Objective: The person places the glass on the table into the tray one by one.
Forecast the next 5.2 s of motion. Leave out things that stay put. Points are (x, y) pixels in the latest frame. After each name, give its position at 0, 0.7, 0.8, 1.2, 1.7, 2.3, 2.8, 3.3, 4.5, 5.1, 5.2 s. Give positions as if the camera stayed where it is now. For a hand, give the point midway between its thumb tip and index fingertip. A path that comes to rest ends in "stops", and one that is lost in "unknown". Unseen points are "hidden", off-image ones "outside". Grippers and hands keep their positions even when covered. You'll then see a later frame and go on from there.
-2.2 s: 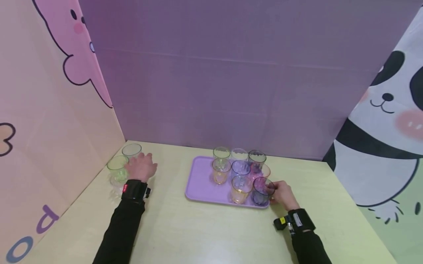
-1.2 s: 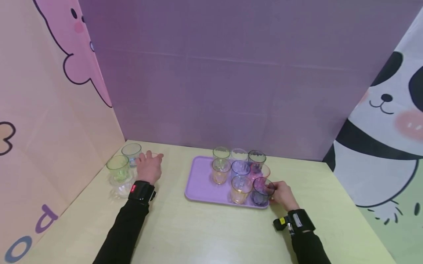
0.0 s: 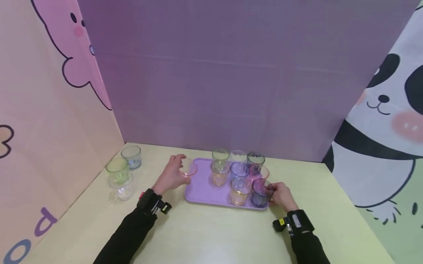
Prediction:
pink glass: (188, 172) (211, 183) (213, 184) (217, 186) stops
left hand: (189, 169) (212, 183) (214, 184) (220, 186) (221, 186) (222, 187) (219, 181) (207, 177) (146, 168) (132, 176) (133, 176)

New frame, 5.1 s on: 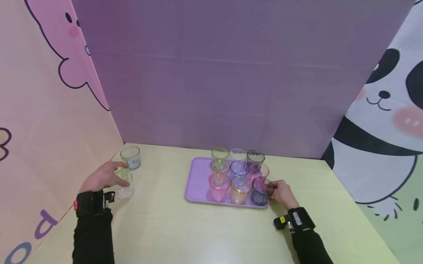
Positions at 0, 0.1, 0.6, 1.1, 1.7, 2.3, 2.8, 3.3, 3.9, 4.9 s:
clear colorless glass: (123, 188) (123, 188) (125, 187) (133, 184) (154, 171) (168, 160) (186, 154) (196, 154) (199, 156) (203, 157)
left hand: (132, 176) (132, 177) (133, 180) (137, 180) (158, 166) (172, 154) (190, 149) (200, 149) (202, 154) (203, 154)

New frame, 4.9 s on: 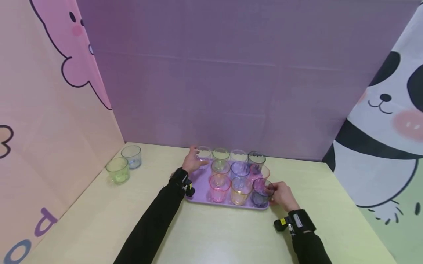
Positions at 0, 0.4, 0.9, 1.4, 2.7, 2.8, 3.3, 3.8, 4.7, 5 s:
light green glass: (118, 170) (118, 170) (118, 170) (118, 170) (118, 170) (118, 170) (118, 170) (120, 171) (123, 166) (129, 162)
left hand: (204, 154) (204, 154) (201, 157) (191, 156) (154, 151) (150, 150) (123, 159) (121, 169) (127, 158) (133, 154)

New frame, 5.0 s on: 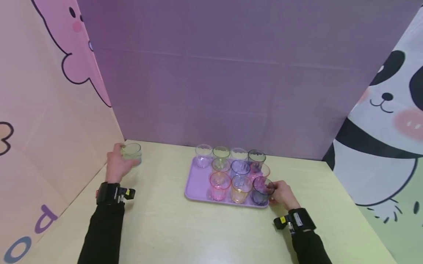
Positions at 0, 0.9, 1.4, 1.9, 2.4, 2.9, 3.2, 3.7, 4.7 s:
light green glass: (130, 160) (167, 156) (190, 161) (198, 167) (202, 169) stops
left hand: (133, 151) (171, 152) (193, 159) (200, 164) (204, 166) (203, 165) (199, 160) (180, 151) (141, 146)

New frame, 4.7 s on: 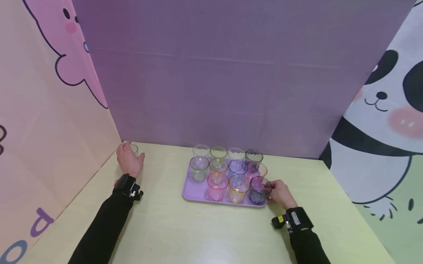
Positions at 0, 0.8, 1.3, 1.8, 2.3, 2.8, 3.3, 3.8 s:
pale blue glass: (133, 153) (130, 154) (131, 154) (143, 154) (155, 154) (172, 160) (186, 171) (192, 180)
left hand: (138, 147) (129, 151) (130, 151) (145, 150) (159, 152) (176, 159) (190, 170) (196, 179)

